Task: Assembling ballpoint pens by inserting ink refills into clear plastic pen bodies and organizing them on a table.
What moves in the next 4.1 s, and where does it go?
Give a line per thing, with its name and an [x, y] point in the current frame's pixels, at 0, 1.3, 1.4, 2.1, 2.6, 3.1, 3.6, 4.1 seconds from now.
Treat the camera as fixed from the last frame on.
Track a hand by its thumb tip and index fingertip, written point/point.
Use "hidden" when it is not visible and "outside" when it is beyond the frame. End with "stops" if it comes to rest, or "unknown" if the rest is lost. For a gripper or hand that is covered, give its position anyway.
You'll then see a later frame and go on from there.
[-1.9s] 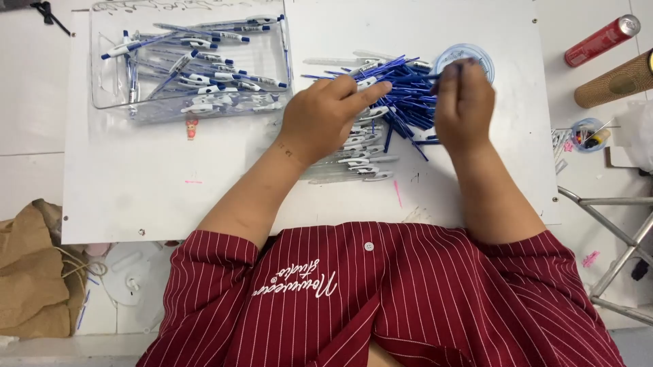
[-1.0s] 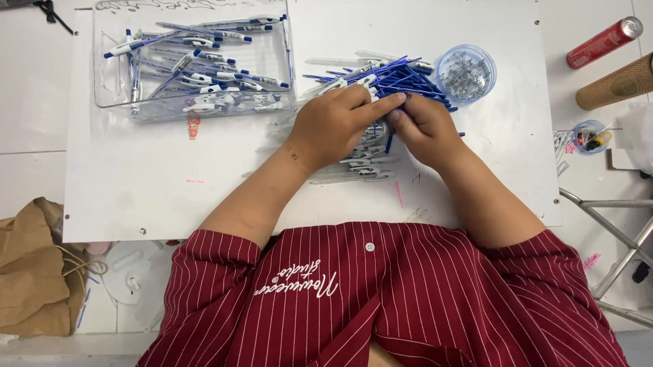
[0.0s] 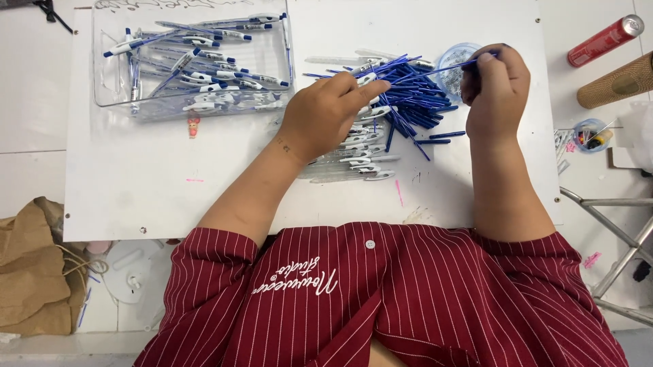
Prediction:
bunch of clear pens: [364, 81] [347, 81] [346, 79] [364, 83] hidden hidden hidden hidden
left hand: [350, 97]/[384, 85] [398, 100]/[403, 114] [397, 98]/[402, 113] [363, 106]/[382, 88] [310, 39]/[306, 12] [243, 63]/[251, 68] [215, 63]/[252, 56] [264, 13]/outside
right hand: [484, 63]/[473, 67] [421, 76]/[409, 109] [416, 76]/[413, 113] [469, 48]/[468, 57] [492, 40]/[488, 50] [478, 49]/[480, 60] [478, 53]/[475, 64] [471, 47]/[473, 44]

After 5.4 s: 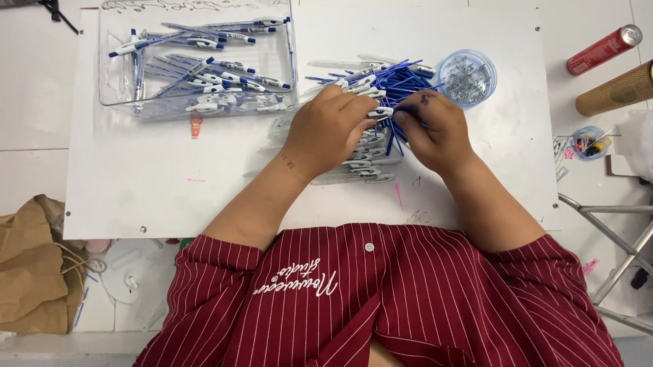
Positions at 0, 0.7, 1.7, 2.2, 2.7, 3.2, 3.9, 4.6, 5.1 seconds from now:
bunch of clear pens: [377, 113] [359, 82] [360, 78] [361, 80] [359, 75] [368, 80] [384, 115] [386, 117] [373, 92]
blue ink refill: hidden hidden hidden [436, 70] [461, 64] hidden hidden hidden hidden
left hand: [368, 119]/[375, 105] [350, 93]/[352, 84] [332, 94]/[373, 68] [338, 99]/[377, 81] [338, 99]/[375, 77] [352, 101]/[375, 86] [388, 118]/[386, 126] [387, 126]/[384, 136] [361, 110]/[381, 102]
right hand: [397, 107]/[397, 111] [468, 67]/[459, 81] [424, 78]/[419, 78] [463, 62]/[456, 64] [493, 53]/[495, 68] [435, 72]/[437, 75] [404, 111]/[379, 109] [402, 107]/[376, 110] [495, 45]/[462, 54]

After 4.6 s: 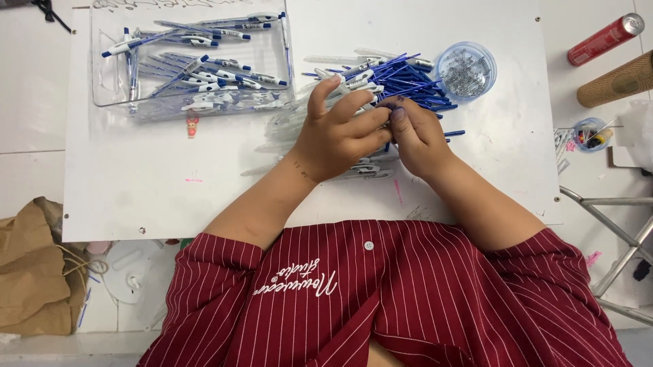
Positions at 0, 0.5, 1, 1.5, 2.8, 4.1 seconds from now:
bunch of clear pens: [384, 114] [371, 89] hidden hidden hidden hidden
bunch of clear pens: hidden hidden hidden hidden [398, 115] [379, 106]
left hand: [385, 123]/[382, 134] [358, 106]/[378, 99] [327, 59]/[325, 46] [270, 43]/[252, 83] [418, 226]/[436, 186] [379, 113]/[378, 101]
right hand: [399, 104]/[374, 107] [494, 39]/[461, 48] [555, 22]/[504, 26] [527, 24]/[478, 45] [393, 107]/[381, 101] [464, 58]/[540, 13]

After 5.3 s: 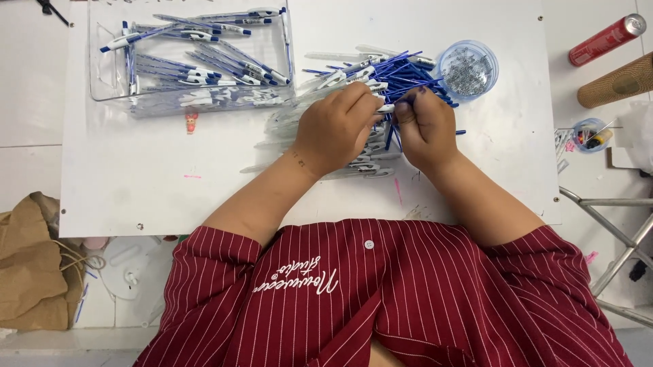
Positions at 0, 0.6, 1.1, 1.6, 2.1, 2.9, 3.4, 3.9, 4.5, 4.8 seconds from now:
bunch of clear pens: [384, 108] [385, 97] [375, 100] [370, 88] [365, 77] [370, 85] [377, 102] [381, 106] [365, 83] [361, 74]
blue ink refill: hidden hidden hidden hidden hidden hidden hidden hidden [436, 75] [454, 61]
left hand: [374, 112]/[374, 109] [373, 104]/[377, 95] [365, 108]/[401, 86] [360, 112]/[393, 92] [353, 103]/[387, 79] [360, 102]/[397, 85] [371, 112]/[406, 96] [364, 107]/[399, 83] [359, 106]/[391, 84] [355, 99]/[383, 79]
right hand: [404, 100]/[400, 118] [416, 87]/[409, 100] [415, 83]/[406, 104] [453, 59]/[445, 84] [434, 70]/[426, 69] [441, 73]/[430, 55] [417, 78]/[401, 101] [399, 95]/[390, 92] [467, 65]/[463, 78] [492, 58]/[487, 69]

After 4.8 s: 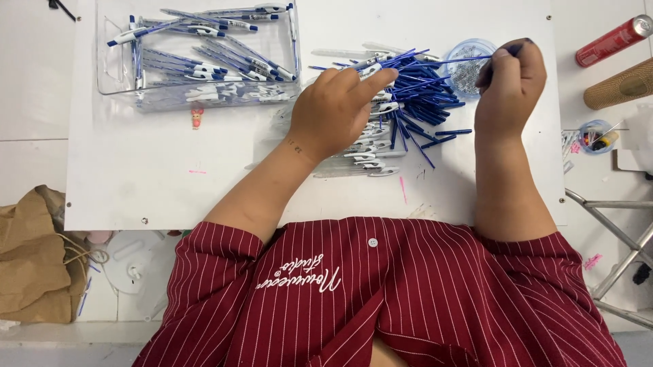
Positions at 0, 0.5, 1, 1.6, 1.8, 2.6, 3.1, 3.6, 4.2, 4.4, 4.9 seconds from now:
bunch of clear pens: [367, 72] [366, 65] [392, 103] [382, 92] [392, 94] hidden hidden hidden hidden hidden hidden
bunch of clear pens: hidden hidden hidden hidden hidden hidden hidden hidden [339, 86] [381, 115] [385, 108]
blue ink refill: [461, 60] [449, 67] hidden hidden hidden hidden hidden hidden hidden hidden hidden
left hand: [361, 97]/[390, 78] [358, 91]/[385, 63] [376, 95]/[402, 100] [392, 97]/[401, 104] [375, 89]/[397, 84] [275, 20]/[265, 59] [293, 34]/[254, 74] [306, 58]/[253, 78] [357, 94]/[333, 94] [394, 125]/[365, 110] [383, 109]/[383, 103]
right hand: [501, 57]/[495, 68] [473, 66]/[475, 81] [417, 85]/[408, 103] [415, 78]/[397, 115] [417, 78]/[412, 104] [485, 42]/[486, 43] [481, 46]/[508, 76] [457, 62]/[472, 79] [405, 100]/[410, 85] [374, 130]/[393, 126] [399, 105]/[394, 107]

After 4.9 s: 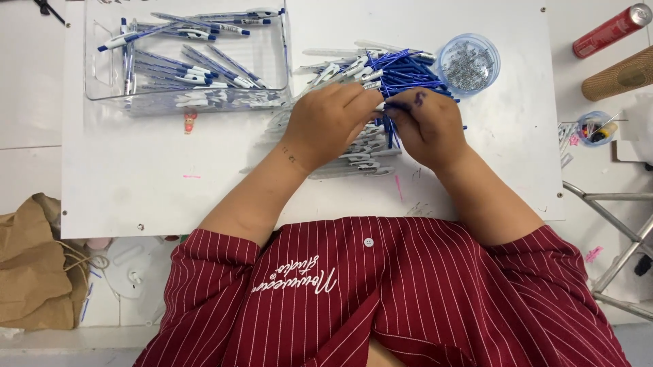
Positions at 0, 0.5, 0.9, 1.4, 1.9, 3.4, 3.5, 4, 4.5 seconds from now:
bunch of clear pens: [377, 107] [368, 90] [365, 74] [375, 98] [363, 74] [376, 98] [374, 88] hidden hidden
left hand: [375, 109]/[375, 102] [361, 97]/[388, 89] [345, 97]/[373, 81] [360, 112]/[379, 98] [341, 90]/[366, 76] [366, 92]/[389, 101] [366, 94]/[387, 92] [346, 64]/[326, 47] [272, 44]/[237, 99]
right hand: [391, 104]/[387, 106] [428, 79]/[419, 95] [414, 77]/[420, 86] [388, 103]/[387, 99] [496, 37]/[491, 53] [404, 86]/[396, 95] [428, 67]/[422, 72] [468, 44]/[466, 47] [472, 30]/[484, 73]

